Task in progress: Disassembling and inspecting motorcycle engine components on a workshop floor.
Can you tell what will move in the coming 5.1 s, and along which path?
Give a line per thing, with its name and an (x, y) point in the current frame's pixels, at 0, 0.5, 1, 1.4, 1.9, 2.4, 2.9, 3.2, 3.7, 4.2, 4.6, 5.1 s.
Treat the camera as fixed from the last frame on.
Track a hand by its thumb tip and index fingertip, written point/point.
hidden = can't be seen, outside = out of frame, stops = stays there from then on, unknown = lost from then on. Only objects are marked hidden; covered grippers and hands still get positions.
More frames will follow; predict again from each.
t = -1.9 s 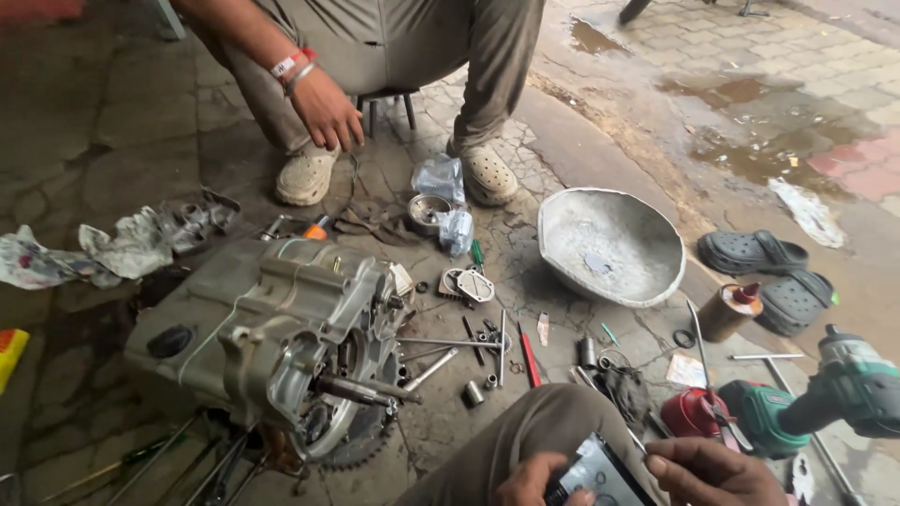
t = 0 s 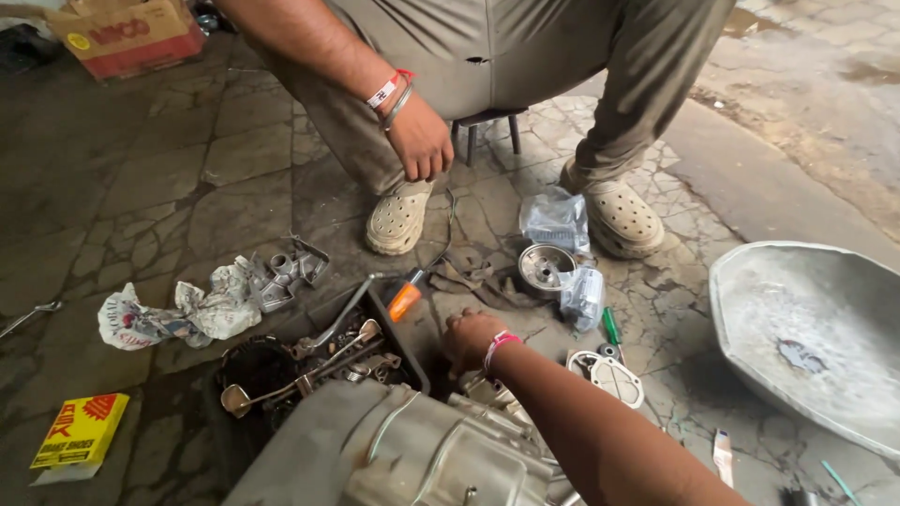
small round grease tin: hidden (521, 308) (723, 473) (704, 478) (709, 473) (724, 481) (745, 503) stops
round reddish tin lid: hidden (519, 301) (724, 465) (711, 469) (715, 462) (729, 473) (751, 445) (789, 476) stops
right hand: (452, 377)/(450, 342) (517, 337)/(534, 308) (711, 500)/(717, 443) (699, 481)/(704, 440) (702, 485)/(709, 477) (729, 469)/(718, 464) (763, 436)/(742, 446) (779, 461)/(788, 451) outside/(719, 463) outside/(736, 485) outside/(844, 502) outside

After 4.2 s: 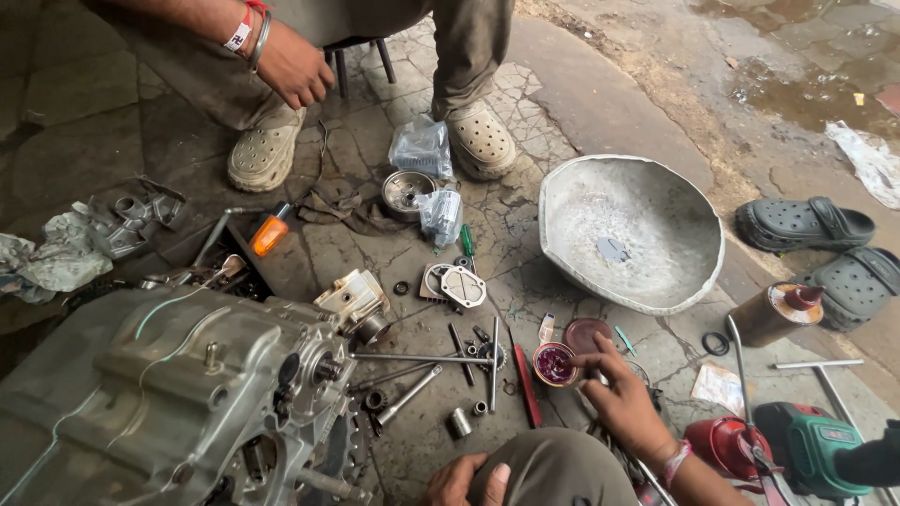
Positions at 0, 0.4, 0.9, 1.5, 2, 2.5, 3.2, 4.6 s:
left hand: (501, 468)/(482, 455) (486, 491)/(461, 469) outside outside outside outside outside outside
right hand: (584, 387)/(575, 363) (653, 386)/(629, 356) outside outside outside outside outside outside

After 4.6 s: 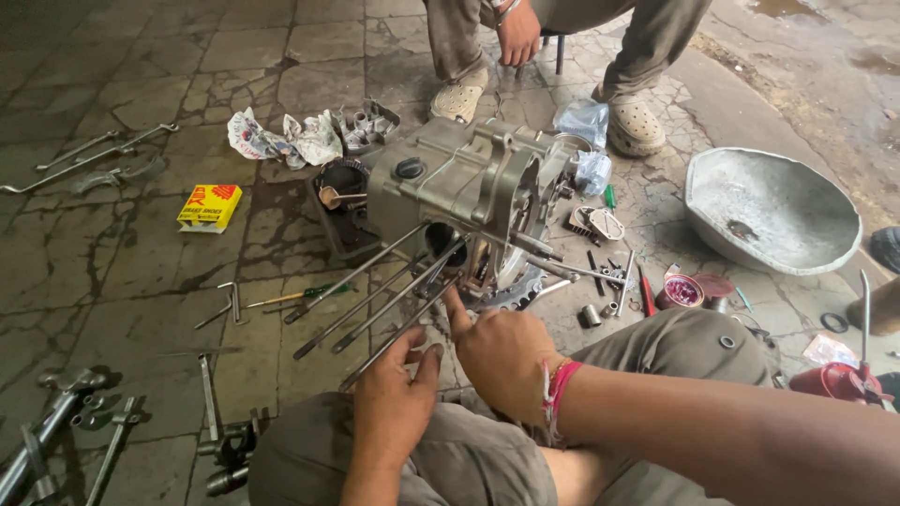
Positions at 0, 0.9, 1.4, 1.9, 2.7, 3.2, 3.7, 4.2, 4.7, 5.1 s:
small rubber O-ring: (727, 342) (727, 342) (727, 342) (727, 342) (590, 386) (527, 335) (467, 287) (466, 283) hidden hidden
left hand: (437, 348)/(422, 332) (437, 347)/(422, 330) (435, 352)/(416, 333) (428, 377)/(398, 390) (568, 388)/(564, 373) (473, 352)/(472, 353) (452, 291)/(451, 291) (457, 292)/(458, 288) (486, 326)/(455, 288) (487, 332)/(461, 288)
right hand: (486, 356)/(458, 285) (493, 357)/(459, 278) (484, 429)/(463, 371) (747, 348)/(759, 310) (615, 391)/(612, 337) (586, 403)/(578, 349) (580, 453)/(566, 411) (576, 460)/(562, 423) (573, 453)/(560, 426) (574, 452)/(562, 429)

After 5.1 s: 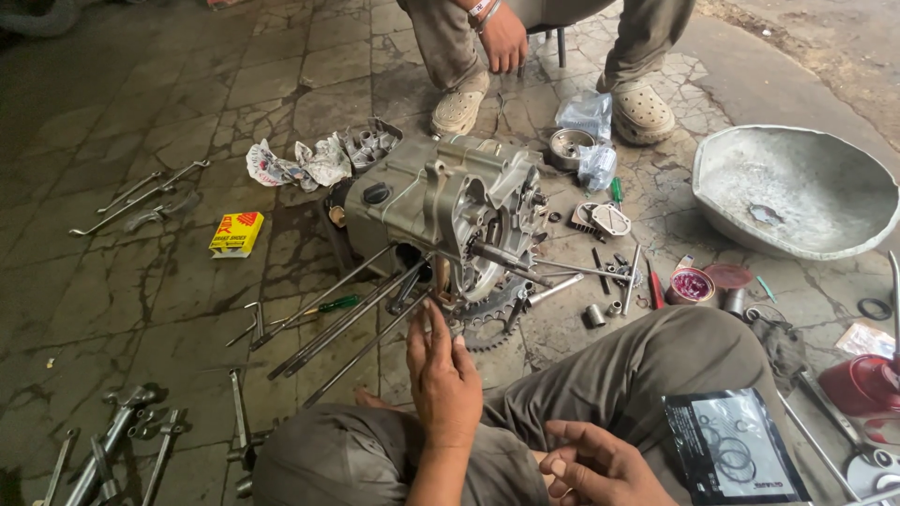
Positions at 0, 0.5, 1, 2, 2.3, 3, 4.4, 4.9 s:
plastic packet of O-rings: (728, 447) (728, 447) (728, 447) (728, 447) (696, 426) (871, 367) hidden hidden
left hand: (459, 341)/(429, 300) (457, 332)/(420, 300) (467, 336)/(419, 301) (469, 346)/(405, 304) (476, 388)/(427, 349) (490, 421)/(473, 395) unknown
right hand: (557, 456)/(551, 432) (557, 456)/(550, 434) (557, 456)/(549, 432) (547, 474)/(535, 445) (679, 448)/(713, 387) (896, 392)/outside (752, 348)/(764, 333) (760, 369)/(775, 353)

